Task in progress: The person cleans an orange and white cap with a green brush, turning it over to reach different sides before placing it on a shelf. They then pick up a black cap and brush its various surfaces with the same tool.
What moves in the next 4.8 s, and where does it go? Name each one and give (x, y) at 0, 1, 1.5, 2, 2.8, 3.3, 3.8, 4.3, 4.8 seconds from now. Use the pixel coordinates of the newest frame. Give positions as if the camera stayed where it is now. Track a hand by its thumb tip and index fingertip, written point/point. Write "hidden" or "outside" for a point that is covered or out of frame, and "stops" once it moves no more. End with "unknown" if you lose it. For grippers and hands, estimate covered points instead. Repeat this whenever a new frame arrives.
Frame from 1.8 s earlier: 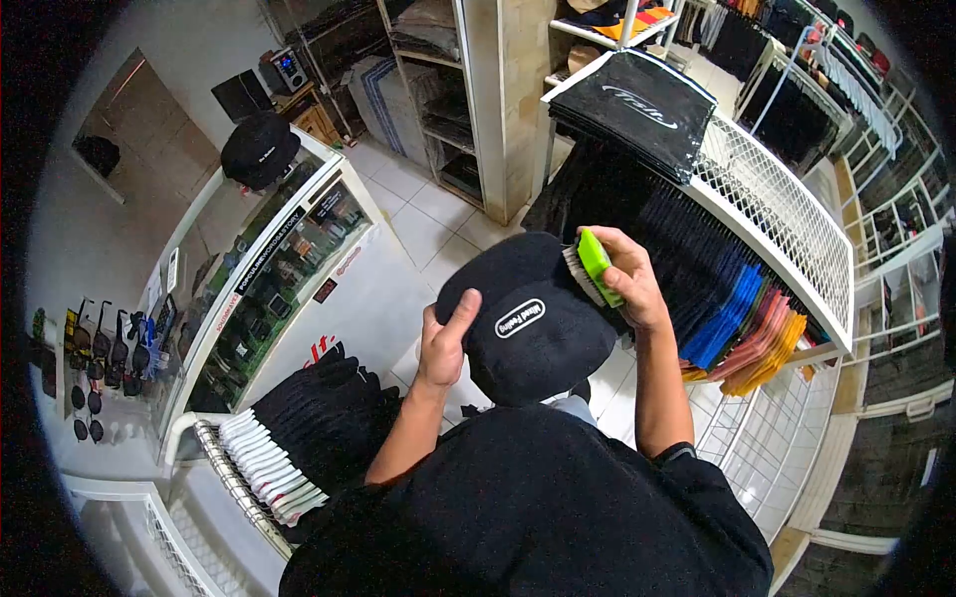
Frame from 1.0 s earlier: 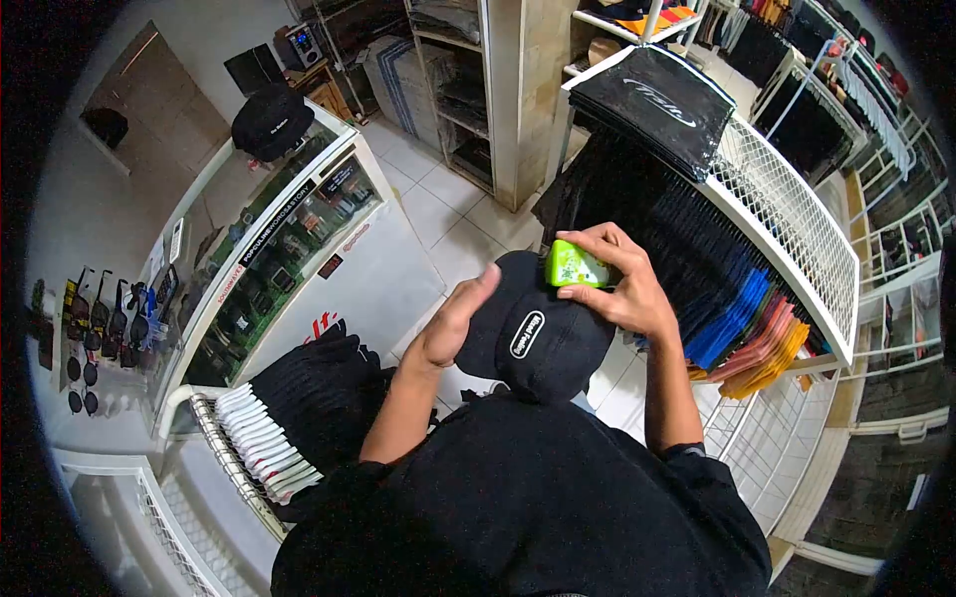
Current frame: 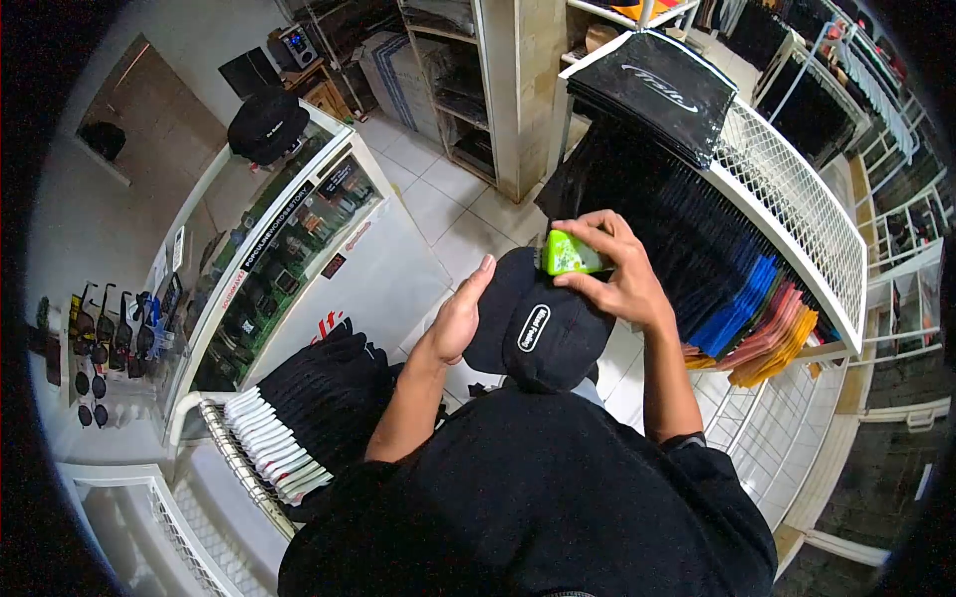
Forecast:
black cap with white oval logo: (538, 321) (536, 323) (527, 327) (475, 326) (486, 326) (496, 330) (496, 270) (497, 311) (492, 316)
green brush: (572, 254) (553, 256) (489, 314) (481, 241) (482, 265) (483, 285) (595, 246) (554, 261) (510, 251)
left hand: (484, 259)/(521, 259) (490, 258)/(530, 262) (470, 261)/(506, 262) (406, 279)/(446, 268) (424, 275)/(464, 267) (435, 271)/(474, 262) (398, 284)/(440, 297) (479, 297)/(489, 261) (467, 276)/(501, 271)
right hand: (556, 283)/(556, 228) (544, 287)/(536, 231) (500, 341)/(472, 294) (480, 276)/(461, 220) (484, 297)/(462, 245) (488, 318)/(461, 264) (623, 241)/(572, 204) (569, 265)/(534, 228) (498, 285)/(490, 216)

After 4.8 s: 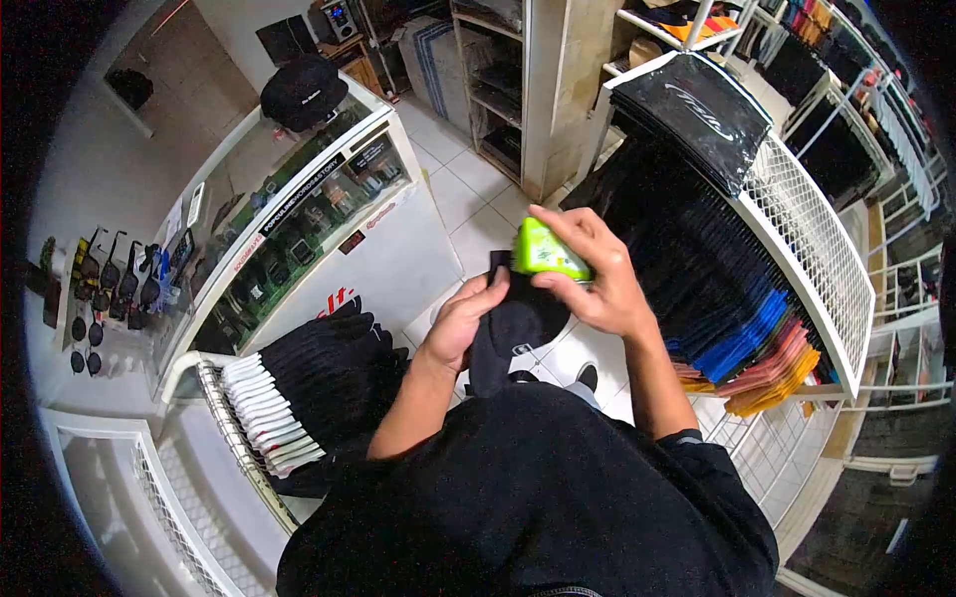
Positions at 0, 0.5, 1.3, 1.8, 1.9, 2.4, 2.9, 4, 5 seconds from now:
black cap with white oval logo: (518, 313) (497, 313) (500, 282) (502, 296) (501, 274) (495, 276) (505, 274) (496, 276) (523, 286)
green brush: (548, 252) (562, 265) (510, 328) (540, 274) (518, 294) (504, 325) (523, 281) (542, 295) (596, 271)
left hand: (499, 270)/(532, 270) (460, 256)/(504, 255) (480, 251)/(512, 263) (489, 245)/(523, 255) (482, 241)/(513, 252) (472, 240)/(506, 251) (486, 234)/(518, 240) (464, 218)/(497, 225) (496, 325)/(480, 285)
right hand: (532, 283)/(534, 214) (550, 285)/(557, 238) (520, 344)/(496, 303) (538, 293)/(529, 242) (520, 314)/(503, 271) (521, 341)/(485, 313) (528, 302)/(505, 266) (547, 306)/(528, 285) (582, 259)/(575, 247)

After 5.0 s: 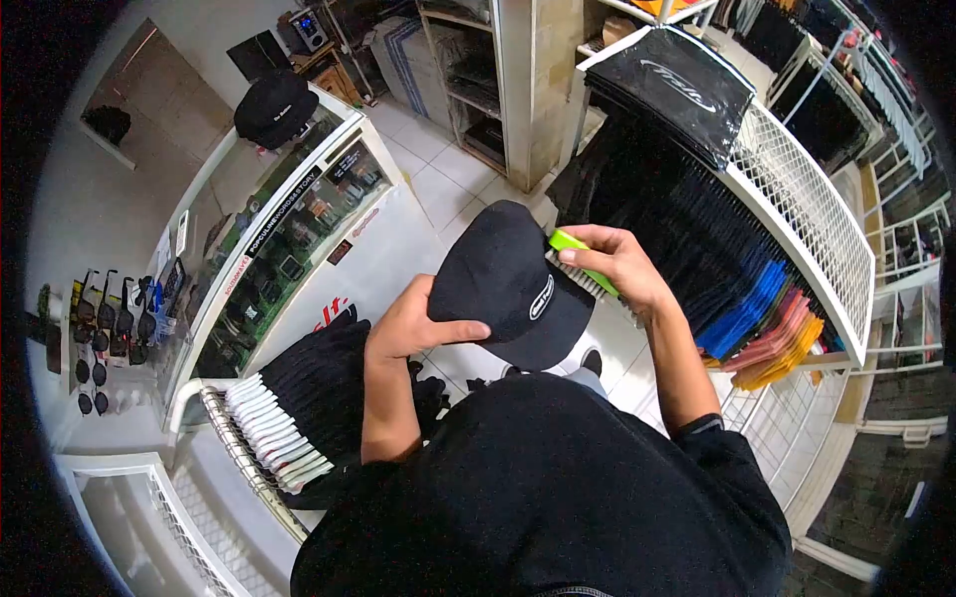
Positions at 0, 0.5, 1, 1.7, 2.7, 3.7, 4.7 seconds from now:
black cap with white oval logo: (508, 284) (514, 268) (504, 224) (493, 234) (491, 233) (520, 245) (524, 316)
green brush: (581, 261) (576, 222) (530, 292) (519, 293) (523, 270) (530, 307) (536, 246)
left hand: (482, 327)/(464, 286) (490, 276)/(486, 254) (477, 258)/(478, 226) (466, 258)/(471, 227) (475, 256)/(485, 232) (486, 264)/(504, 247) (525, 304)/(535, 272)
right hand: (565, 250)/(559, 237) (553, 243)/(573, 202) (510, 321)/(531, 252) (497, 319)/(520, 252) (500, 290)/(531, 223) (514, 326)/(535, 259) (520, 272)/(528, 204)

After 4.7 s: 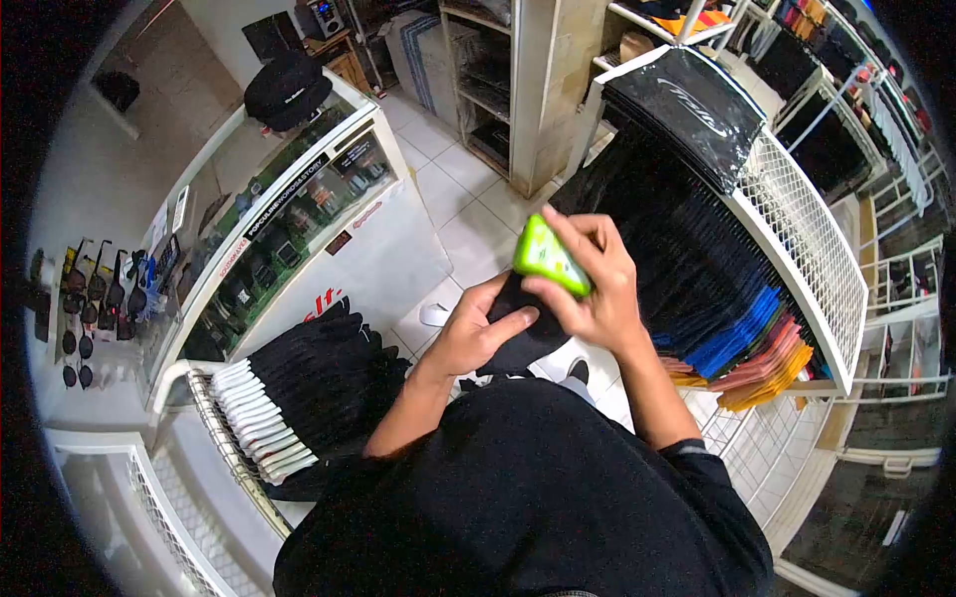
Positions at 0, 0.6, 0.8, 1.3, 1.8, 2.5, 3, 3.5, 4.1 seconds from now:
black cap with white oval logo: (529, 324) (548, 303) (541, 289) (539, 280) (529, 283) (667, 264) (755, 284) (795, 302) (804, 299)
green brush: (550, 257) (597, 236) (610, 233) (609, 279) (566, 265) (744, 301) (800, 286) (819, 300) (831, 298)
left hand: (531, 312)/(543, 281) (539, 312)/(553, 284) (524, 306)/(537, 271) (516, 281)/(520, 248) (540, 290)/(546, 276) (637, 230)/(651, 221) (742, 227)/(758, 245) (775, 234)/(798, 274) (744, 214)/(798, 261)
right hand: (531, 280)/(546, 214) (573, 250)/(587, 201) (595, 244)/(610, 206) (591, 303)/(607, 245) (540, 291)/(573, 221) (735, 317)/(745, 269) (790, 291)/(806, 265) (826, 291)/(817, 282) (839, 288)/(830, 279)

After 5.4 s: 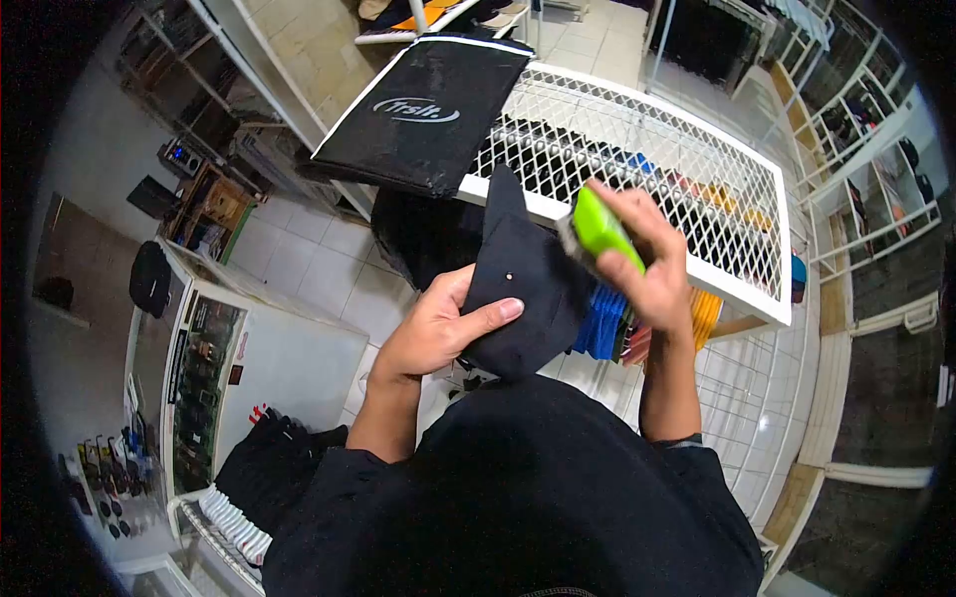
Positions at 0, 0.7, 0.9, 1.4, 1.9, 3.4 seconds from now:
black cap with white oval logo: (526, 284) (521, 298) (526, 295) (526, 303) (544, 280) (526, 275)
green brush: (602, 233) (546, 246) (557, 224) (558, 240) (595, 224) (579, 225)
left hand: (516, 306)/(529, 285) (511, 331)/(524, 296) (512, 339)/(525, 306) (513, 337)/(531, 296) (521, 332)/(533, 290) (518, 318)/(522, 271)
right hand: (586, 267)/(591, 186) (529, 289)/(531, 198) (545, 246)/(550, 187) (540, 263)/(547, 201) (577, 243)/(589, 183) (558, 243)/(579, 191)

